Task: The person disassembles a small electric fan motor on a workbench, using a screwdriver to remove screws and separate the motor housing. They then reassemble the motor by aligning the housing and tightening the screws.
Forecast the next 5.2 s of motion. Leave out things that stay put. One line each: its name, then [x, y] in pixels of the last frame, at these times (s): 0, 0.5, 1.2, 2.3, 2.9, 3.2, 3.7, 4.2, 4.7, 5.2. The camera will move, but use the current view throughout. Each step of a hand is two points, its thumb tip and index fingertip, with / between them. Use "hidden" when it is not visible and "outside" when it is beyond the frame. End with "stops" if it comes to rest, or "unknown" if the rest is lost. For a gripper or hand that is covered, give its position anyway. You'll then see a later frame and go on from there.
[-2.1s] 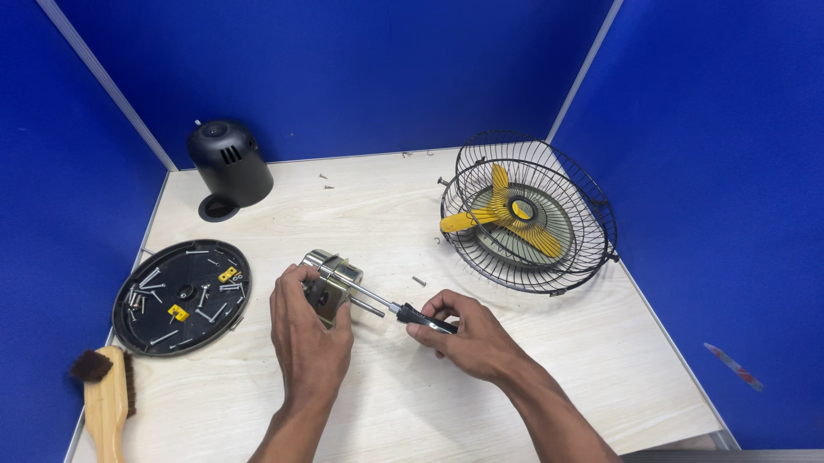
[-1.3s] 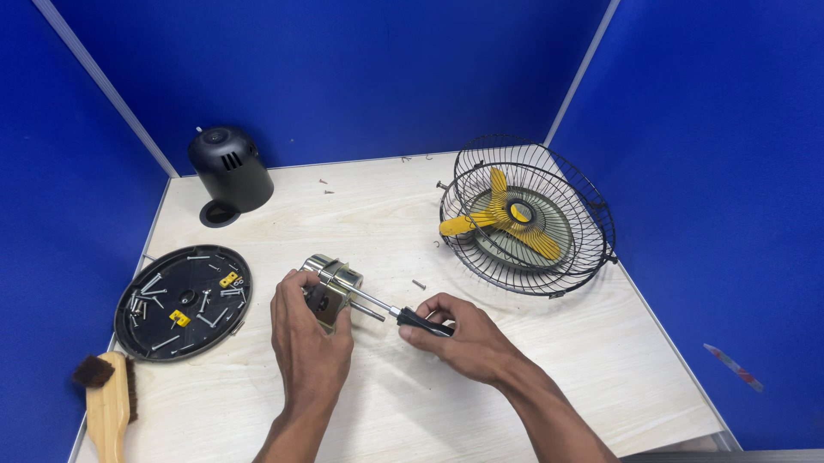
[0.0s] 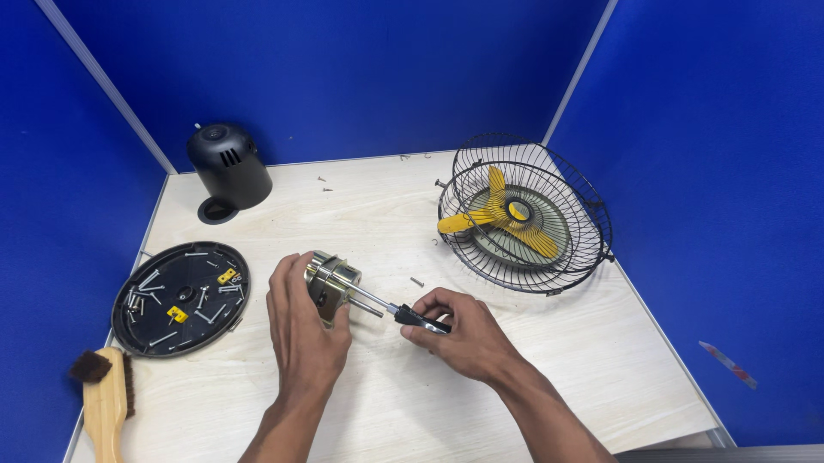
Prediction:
metal fan motor: [331, 283] [331, 284] [331, 284] [332, 286] [327, 290] [325, 294] [327, 304] stops
black-handled screwdriver: [402, 314] [403, 312] [405, 318] [404, 318] [428, 317] [426, 315] [439, 320] stops
left hand: [347, 315]/[310, 256] [350, 315]/[321, 262] [351, 314]/[324, 266] [354, 318]/[325, 264] [352, 312]/[290, 267] [358, 313]/[293, 277] [234, 323]/[220, 309] [229, 334]/[225, 320] [229, 330]/[227, 321] [211, 340]/[197, 330]
right hand: [403, 335]/[412, 326] [407, 332]/[413, 328] [403, 324]/[412, 336] [400, 327]/[413, 337] [431, 333]/[441, 327] [424, 336]/[438, 318] [410, 306]/[422, 289] [407, 304]/[419, 290] stops

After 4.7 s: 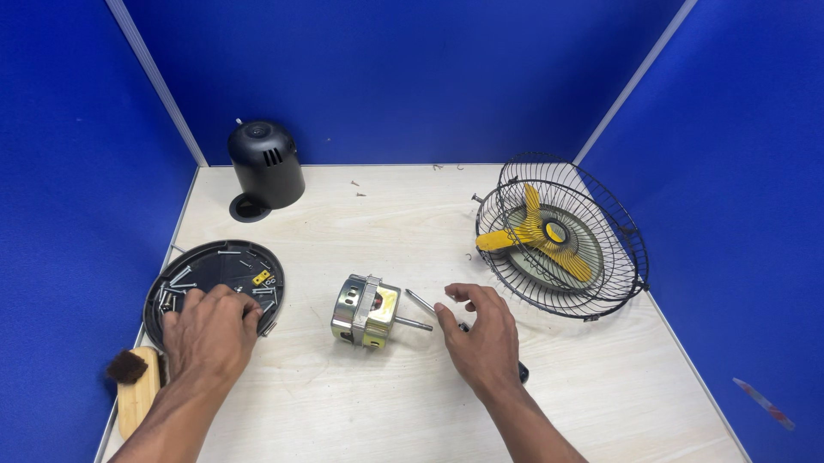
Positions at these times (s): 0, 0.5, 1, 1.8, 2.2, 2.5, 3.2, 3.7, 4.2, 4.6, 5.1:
long silver bolt: hidden hidden [268, 292] [374, 323] [382, 326] [383, 326] [369, 325] [361, 324] stops
left hand: [256, 324]/[254, 315] [237, 333]/[224, 322] [280, 300]/[271, 281] [372, 335]/[374, 336] [363, 351]/[355, 333] [371, 354]/[363, 332] [359, 332]/[357, 335] [342, 327]/[339, 331] [228, 344]/[221, 336] [220, 315]/[213, 307] [213, 298]/[210, 293]
right hand: [438, 312]/[450, 299] [438, 308]/[449, 295] [413, 300]/[417, 290] [389, 329]/[394, 326] [397, 335]/[401, 330] [397, 331]/[403, 326] [379, 331]/[386, 329] [378, 332]/[381, 326] stops

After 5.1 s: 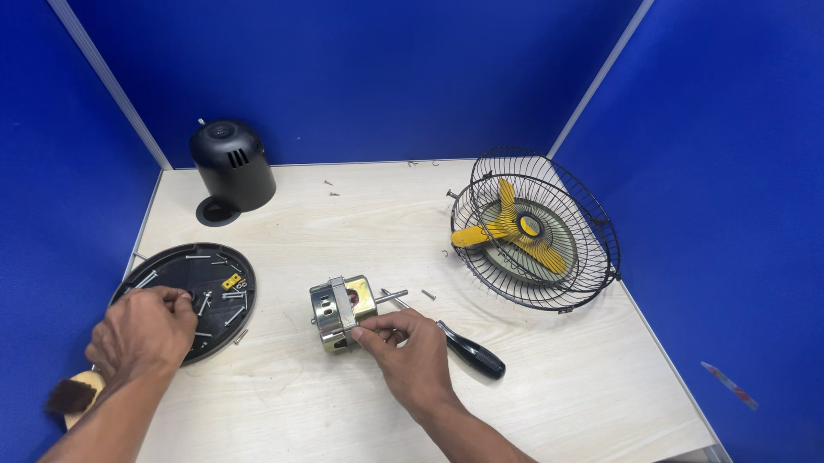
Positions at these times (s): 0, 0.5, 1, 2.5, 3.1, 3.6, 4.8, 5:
left hand: [183, 306]/[179, 301] [221, 294]/[221, 285] [235, 293]/[232, 284] [323, 339]/[318, 332] [330, 331]/[324, 327] stops

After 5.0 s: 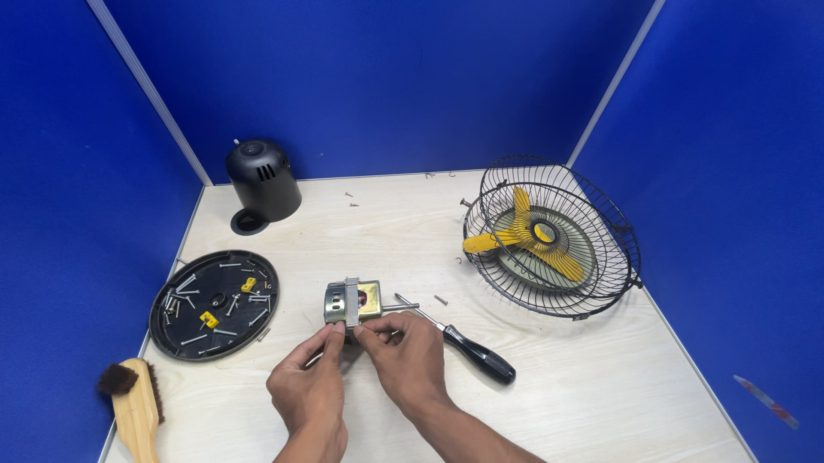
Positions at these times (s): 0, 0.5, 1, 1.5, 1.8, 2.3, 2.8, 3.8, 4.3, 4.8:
black-handled screwdriver: [452, 334] [452, 334] [452, 334] [452, 334] [450, 334] [454, 301] [448, 302] [442, 333] [436, 334] [434, 336]
right hand: [358, 332]/[362, 333] [361, 335]/[364, 336] [365, 332]/[370, 332] [436, 335]/[463, 306] [435, 342]/[448, 328] [451, 307]/[456, 300] [448, 301]/[444, 308] [418, 336]/[418, 328] [414, 341]/[412, 333] [412, 342]/[410, 334]

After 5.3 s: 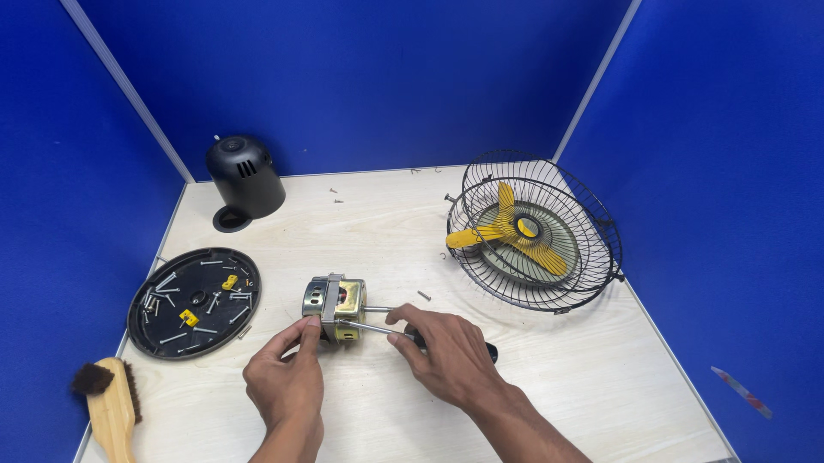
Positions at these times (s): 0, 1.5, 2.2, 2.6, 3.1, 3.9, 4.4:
black-handled screwdriver: [415, 338] [414, 345] [413, 347] [415, 350] stops
right hand: [391, 340]/[394, 329] [376, 340]/[389, 349] [373, 339]/[382, 346] [370, 336]/[381, 349] [366, 335]/[381, 349] [361, 354]/[374, 333] [368, 343]/[377, 345]

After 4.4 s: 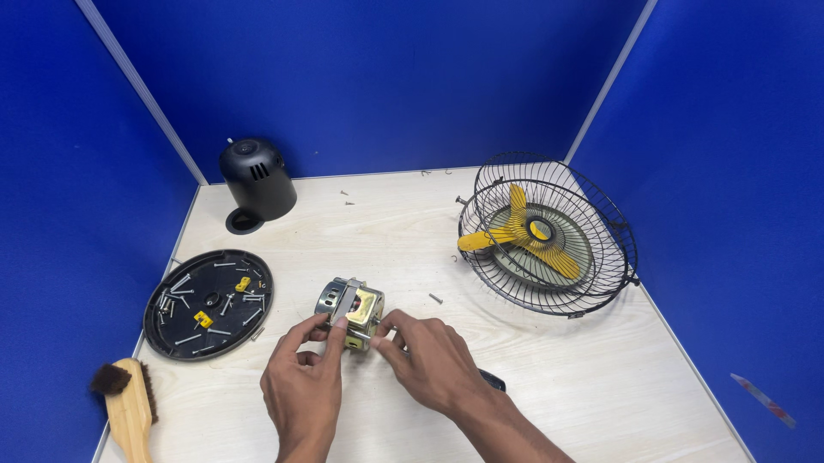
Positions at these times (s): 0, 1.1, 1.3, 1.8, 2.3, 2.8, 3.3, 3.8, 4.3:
right hand: [379, 345]/[389, 346] [379, 347]/[390, 355] [377, 353]/[391, 352] [378, 346]/[389, 355] [378, 350]/[392, 354] [376, 352]/[387, 350] [377, 356]/[391, 349] [374, 363]/[389, 347] [372, 347]/[384, 361]

